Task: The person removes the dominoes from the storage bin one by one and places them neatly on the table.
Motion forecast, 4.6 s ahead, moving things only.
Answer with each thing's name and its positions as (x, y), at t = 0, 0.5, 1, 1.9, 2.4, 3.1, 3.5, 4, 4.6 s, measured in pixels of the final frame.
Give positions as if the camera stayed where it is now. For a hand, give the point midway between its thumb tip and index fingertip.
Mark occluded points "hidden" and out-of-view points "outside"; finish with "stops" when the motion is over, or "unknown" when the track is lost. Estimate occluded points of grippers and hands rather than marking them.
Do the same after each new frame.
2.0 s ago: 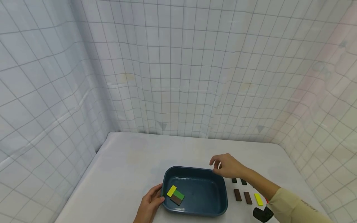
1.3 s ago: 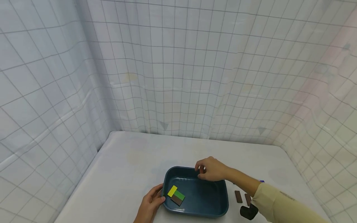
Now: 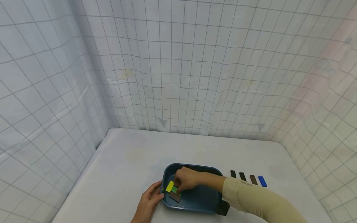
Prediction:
green domino: (175, 190) (174, 190) (177, 185) (192, 179) (201, 177) (221, 178) (235, 185) (240, 201) (242, 211)
right hand: (171, 191) (170, 190) (174, 186) (187, 180) (198, 179) (217, 180) (229, 187) (234, 202) (235, 210)

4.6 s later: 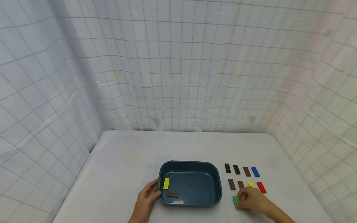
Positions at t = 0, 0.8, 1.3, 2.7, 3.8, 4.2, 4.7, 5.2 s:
brown domino: (173, 194) (173, 194) (173, 194) (173, 194) (170, 193) (170, 191) (171, 182) (177, 178)
right hand: (231, 202) (231, 202) (227, 188) (179, 172) (164, 192) (163, 192) (165, 188) (169, 185)

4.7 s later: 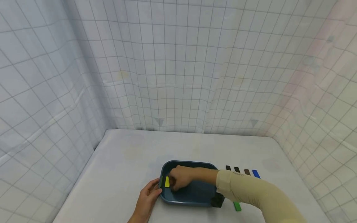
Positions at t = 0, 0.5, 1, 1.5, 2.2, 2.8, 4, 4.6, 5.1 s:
brown domino: (172, 181) (179, 178) (188, 174) (207, 173) (225, 178) (241, 186) (249, 206) stops
right hand: (166, 187) (170, 185) (179, 180) (196, 179) (213, 178) (229, 185) (237, 201) (235, 191) (223, 181)

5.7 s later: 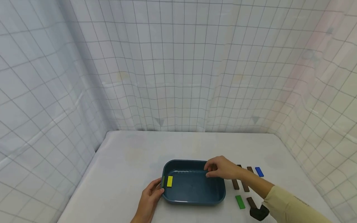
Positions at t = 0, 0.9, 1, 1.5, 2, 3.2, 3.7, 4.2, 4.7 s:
yellow domino: (170, 181) (170, 181) (170, 181) (169, 181) (173, 178) (209, 174) (218, 175) (234, 181) (246, 188)
right hand: (200, 174) (166, 178) (165, 180) (164, 182) (167, 175) (201, 170) (211, 171) (225, 176) (237, 183)

